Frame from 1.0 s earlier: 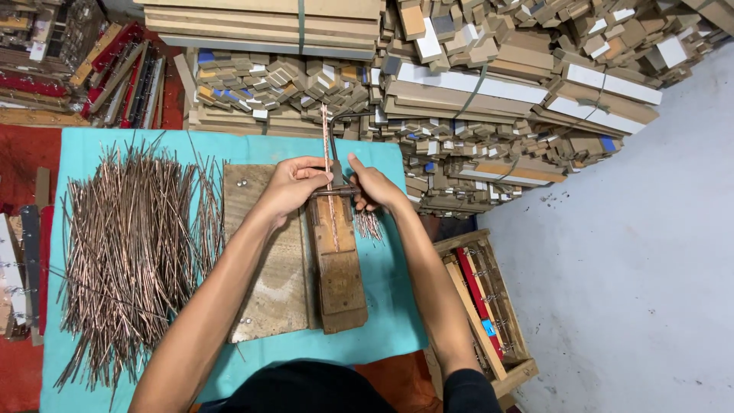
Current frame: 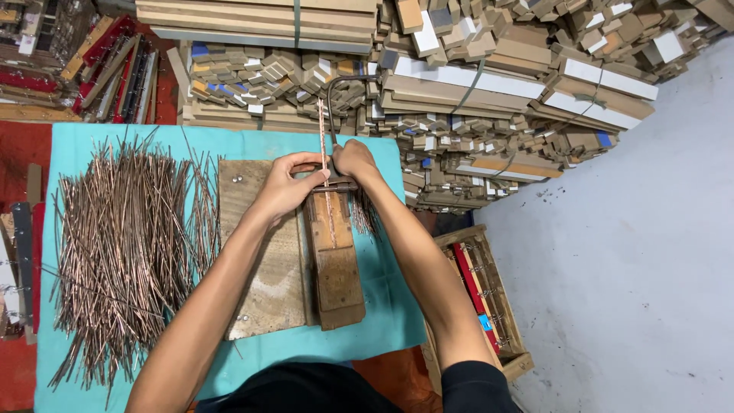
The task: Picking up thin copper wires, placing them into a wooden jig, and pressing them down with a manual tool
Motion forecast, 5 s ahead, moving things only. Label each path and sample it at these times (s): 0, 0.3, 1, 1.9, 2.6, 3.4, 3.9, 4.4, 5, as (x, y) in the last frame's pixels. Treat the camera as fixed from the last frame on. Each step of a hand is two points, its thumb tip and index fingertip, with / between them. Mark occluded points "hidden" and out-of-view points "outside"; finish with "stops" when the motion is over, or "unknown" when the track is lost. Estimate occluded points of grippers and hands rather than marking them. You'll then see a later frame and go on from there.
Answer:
small bunch of copper wires: (325, 161) (324, 161) (319, 225) (319, 225) (319, 225) (319, 225) (319, 225) (322, 212) (315, 199)
bent metal lever handle: (330, 101) (333, 93) (364, 94) (387, 309) (366, 102) (327, 127) stops
left hand: (329, 174)/(327, 157) (313, 160)/(323, 156) (301, 185)/(316, 180) (305, 185)/(319, 173) (303, 187)/(315, 176) (302, 186)/(314, 173) (298, 208)/(283, 223) (324, 233)/(313, 255) (316, 211)/(302, 238)
right hand: (333, 145)/(346, 154) (324, 152)/(340, 159) (349, 115)/(349, 119) (358, 238)/(369, 232) (364, 134)/(351, 131) (333, 147)/(336, 162) (350, 157)/(349, 168) (333, 176)/(327, 163) (321, 166)/(314, 152)

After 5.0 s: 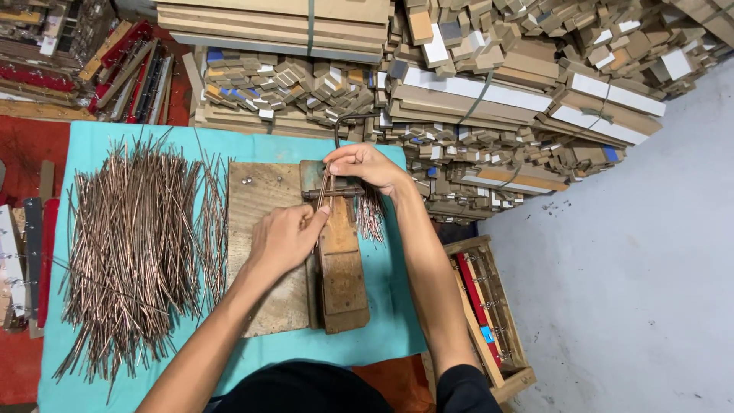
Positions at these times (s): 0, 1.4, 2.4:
small bunch of copper wires: (323, 200) (366, 203) hidden
left hand: (322, 214)/(308, 239) (285, 213)/(291, 204) (218, 201)/(204, 184)
right hand: (328, 170)/(322, 156) (367, 180)/(370, 170) (343, 165)/(343, 163)

